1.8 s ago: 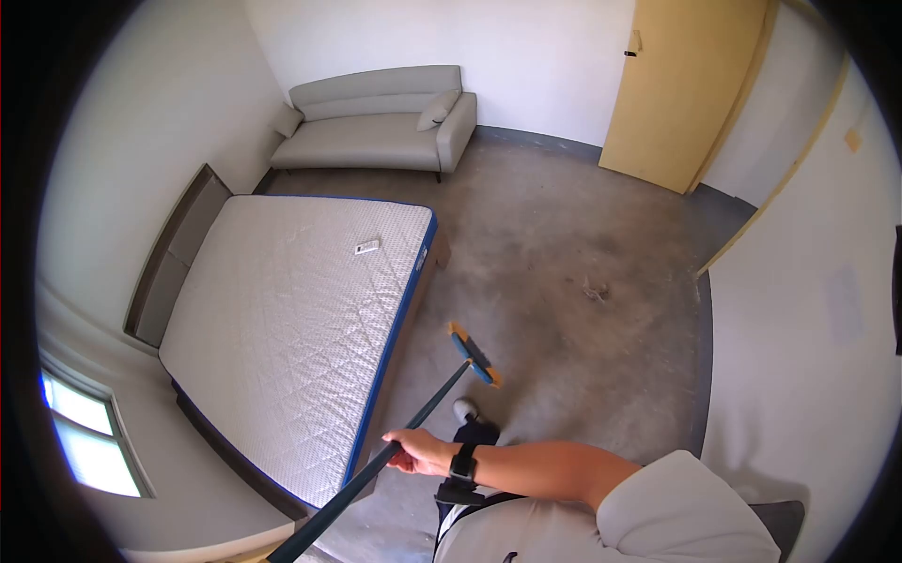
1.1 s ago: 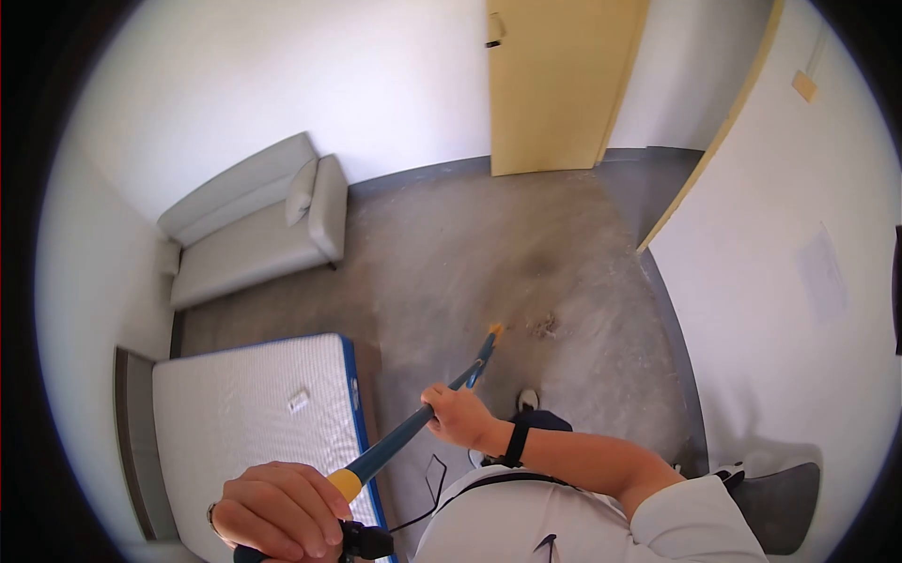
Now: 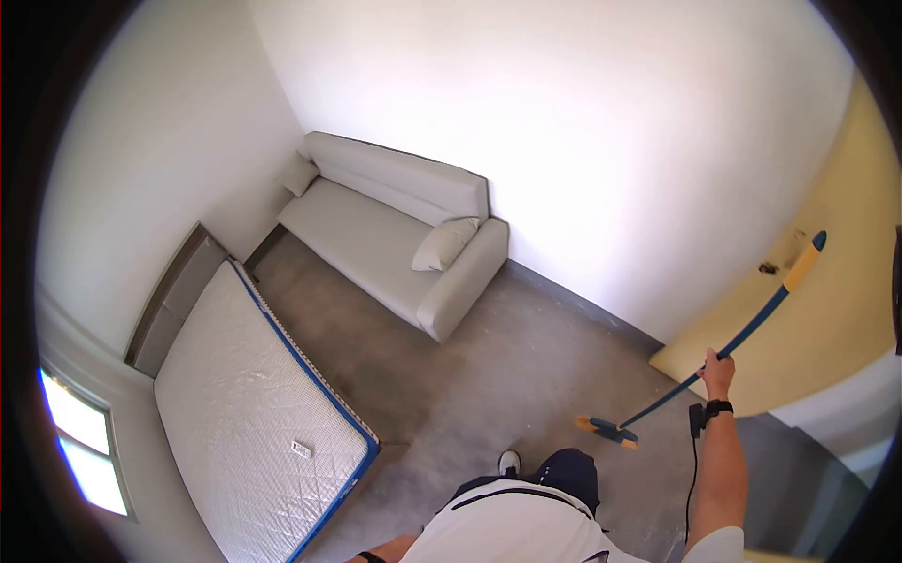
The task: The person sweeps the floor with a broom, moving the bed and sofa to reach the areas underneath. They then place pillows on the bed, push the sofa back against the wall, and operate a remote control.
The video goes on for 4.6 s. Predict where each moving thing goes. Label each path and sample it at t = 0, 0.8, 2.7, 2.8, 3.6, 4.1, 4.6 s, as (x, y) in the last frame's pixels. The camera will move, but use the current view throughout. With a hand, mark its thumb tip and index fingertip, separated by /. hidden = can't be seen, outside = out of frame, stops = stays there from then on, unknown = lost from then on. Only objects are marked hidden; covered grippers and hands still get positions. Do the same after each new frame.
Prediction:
blue and yellow broom: (709, 366) (693, 311) hidden hidden hidden hidden hidden
gray square cushion: (445, 245) (445, 245) (437, 247) (421, 241) (239, 264) (221, 297) (194, 300)
left hand: (434, 533)/(429, 529) (509, 422)/(501, 428) (319, 374)/(321, 374) (306, 336)/(308, 341) (223, 257)/(228, 262) (204, 279)/(209, 282) (200, 275)/(204, 283)
right hand: (711, 357)/(710, 366) (692, 298)/(697, 301) (422, 239)/(434, 246) (406, 231)/(417, 239) (226, 240)/(233, 243) (242, 211)/(246, 211) (267, 174)/(271, 178)

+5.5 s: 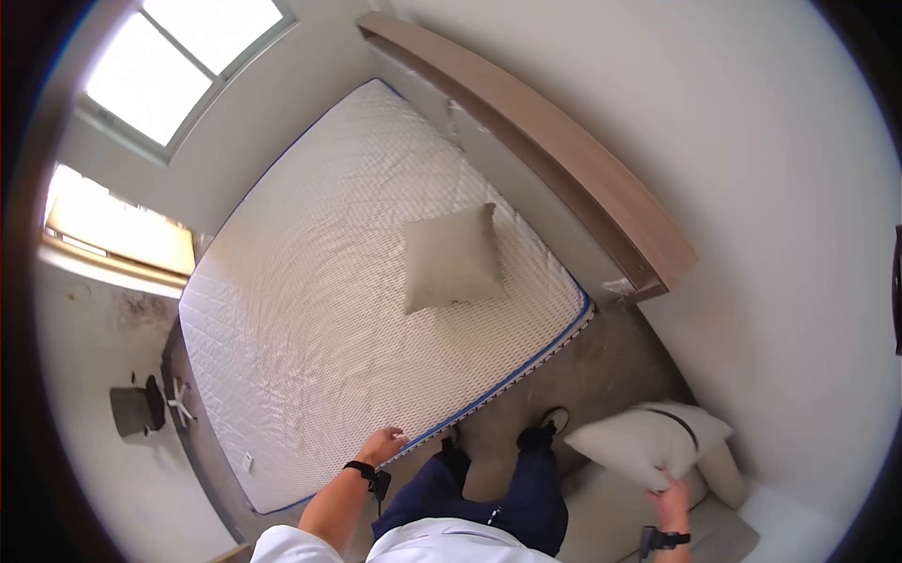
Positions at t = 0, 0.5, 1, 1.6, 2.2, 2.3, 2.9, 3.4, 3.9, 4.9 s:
gray square cushion with black stripe: (648, 442) (453, 204) (436, 208) stops
gray sofa: (634, 521) (634, 521) (634, 521) (634, 521) (634, 521) (634, 521) (634, 521) (634, 521) outside outside
left hand: (405, 441)/(400, 433) (312, 524)/(315, 521) outside outside outside outside outside outside outside outside
right hand: (653, 484)/(659, 470) (440, 261)/(432, 254) (445, 435)/(455, 428) (359, 533)/(364, 521) (305, 553)/(309, 547) (290, 560)/(293, 555) outside/(254, 561) outside outside outside

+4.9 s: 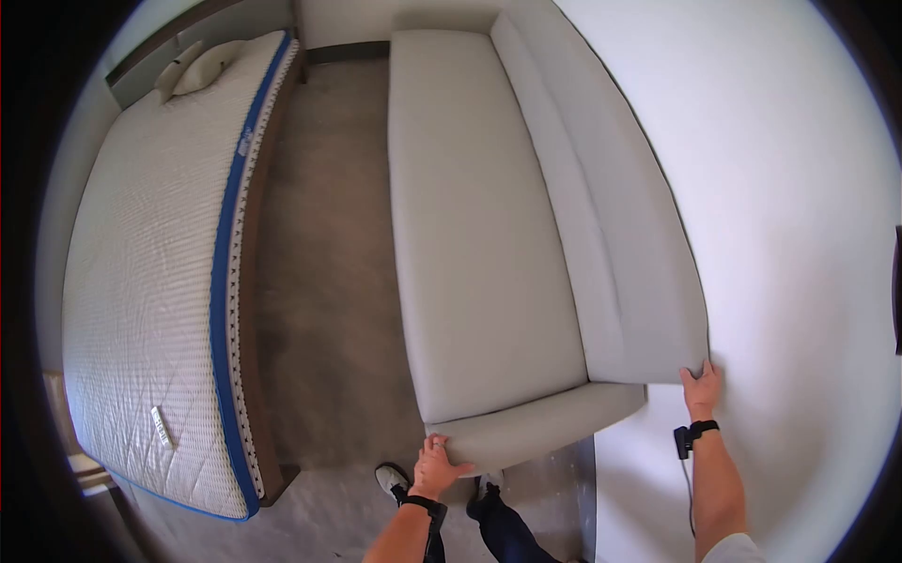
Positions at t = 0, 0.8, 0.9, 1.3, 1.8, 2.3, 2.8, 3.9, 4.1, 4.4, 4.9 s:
gray sofa: (524, 232) (531, 266) (528, 263) (478, 268) (445, 274) (442, 283) (481, 280) (478, 199) stops
left hand: (470, 467)/(445, 439) (441, 433)/(443, 438) (436, 433)/(438, 438) (340, 439)/(342, 441) (297, 439)/(300, 434) (308, 458)/(317, 452) (366, 496)/(369, 490) (188, 549)/(194, 543) (157, 494)/(165, 492) (129, 352)/(138, 356) (182, 109)/(183, 120)
right hand: (679, 378)/(703, 365) (629, 385)/(636, 389) (628, 386)/(635, 390) (559, 434)/(579, 437) (517, 444)/(542, 435) (530, 452)/(546, 444) (577, 465)/(598, 450) (390, 550)/(406, 543) (336, 497)/(357, 494) (327, 261)/(347, 276) (334, 81)/(341, 99)

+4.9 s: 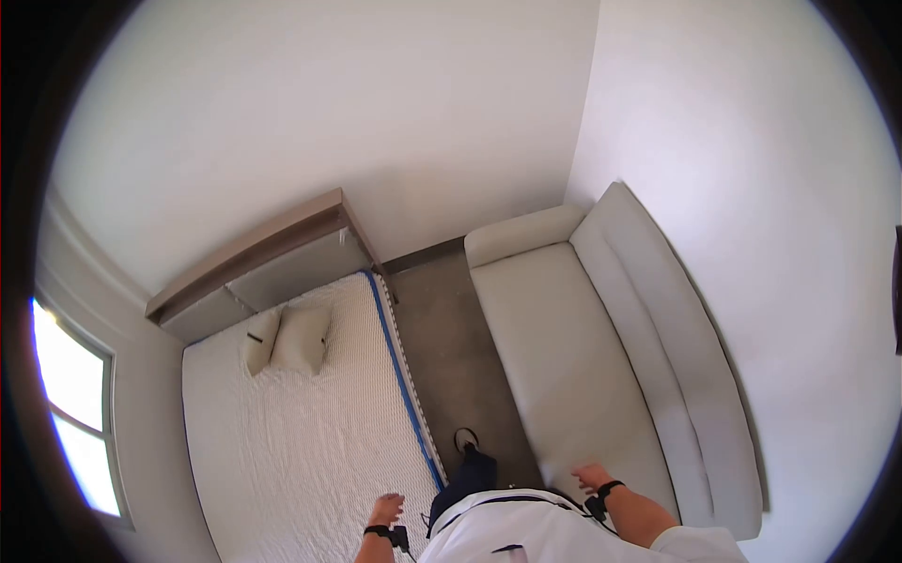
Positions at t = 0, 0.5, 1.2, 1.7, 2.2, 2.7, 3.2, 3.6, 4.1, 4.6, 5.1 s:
gray sofa: (599, 366) (599, 366) (599, 366) (599, 366) (599, 366) (599, 366) (641, 299) (634, 320) (629, 317) (641, 291) (645, 316)
left hand: (401, 496)/(400, 495) (359, 321)/(359, 324) (459, 158)/(459, 162) (514, 174)/(515, 178) (593, 164)/(594, 167) (620, 174)/(626, 176) (629, 190)/(625, 188) (630, 194)/(622, 197) (618, 210)/(612, 211) (618, 209)/(617, 208) (639, 236)/(643, 245)
right hand: (571, 473)/(575, 476) (525, 349)/(529, 360) (492, 238)/(488, 247) (470, 258)/(466, 260) (498, 197)/(495, 209) (480, 209)/(476, 213) (533, 191)/(526, 199) (513, 198)/(505, 203) (506, 200)/(502, 205) (505, 208)/(502, 211) (559, 212)/(553, 214)

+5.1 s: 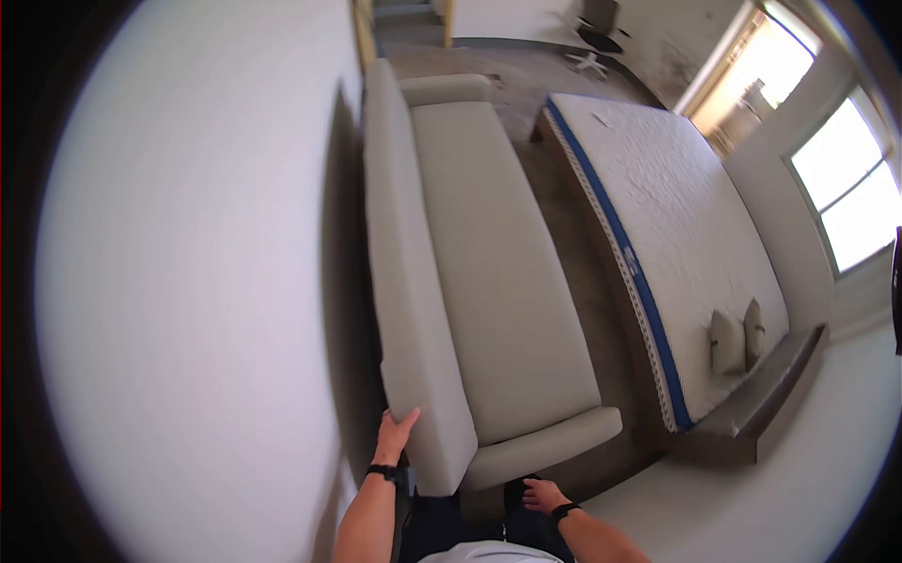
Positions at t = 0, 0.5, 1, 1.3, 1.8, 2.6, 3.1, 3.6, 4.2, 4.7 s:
gray sofa: (472, 281) (498, 282) (514, 283) (515, 284) (510, 282) (510, 280) (533, 278) (563, 275) (529, 211) (488, 162)
left hand: (420, 415)/(402, 409) (461, 399)/(433, 390) (496, 395)/(467, 388) (535, 390)/(503, 378) (542, 388)/(507, 376) (526, 374)/(500, 341) (536, 367)/(504, 340) (596, 346)/(573, 319) (522, 336)/(511, 316) (411, 223)/(401, 230)
right hand: (526, 480)/(526, 484) (550, 438)/(561, 463) (555, 434)/(566, 454) (566, 429)/(564, 450) (567, 431)/(565, 447) (563, 432)/(573, 451) (577, 424)/(583, 436) (614, 405)/(622, 419) (646, 394)/(646, 402) (543, 330)/(579, 319)

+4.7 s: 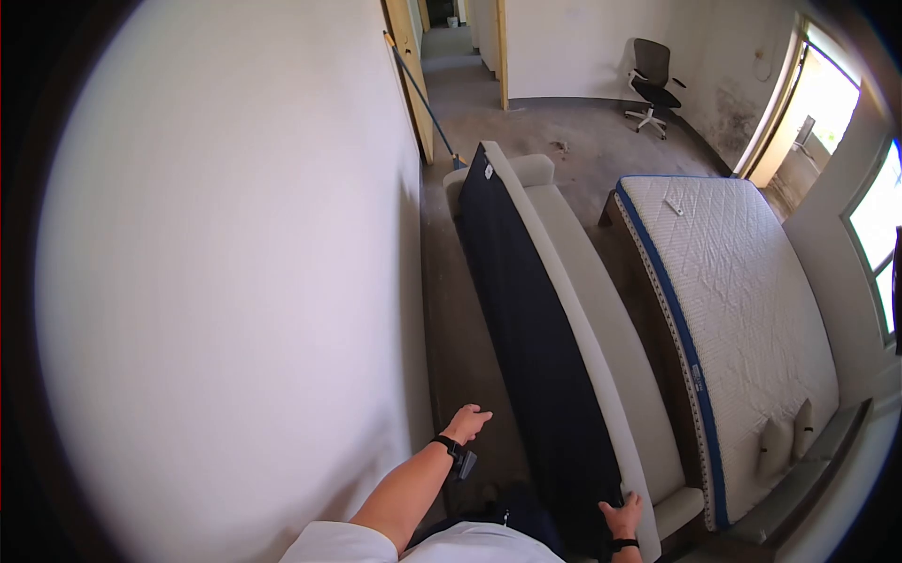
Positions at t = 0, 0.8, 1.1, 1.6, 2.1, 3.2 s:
gray sofa: (571, 338) (558, 215) (563, 207) (569, 211) (586, 201) (545, 128)
left hand: (490, 413)/(478, 409) (451, 248)/(447, 252) (455, 191)/(450, 193) (448, 200)/(443, 202) (471, 181)/(467, 182) (437, 112)/(434, 115)
right hand: (604, 506)/(637, 493) (538, 265)/(566, 259) (524, 232)/(548, 232) (526, 217)/(549, 214) (553, 208)/(569, 208) (517, 119)/(530, 128)

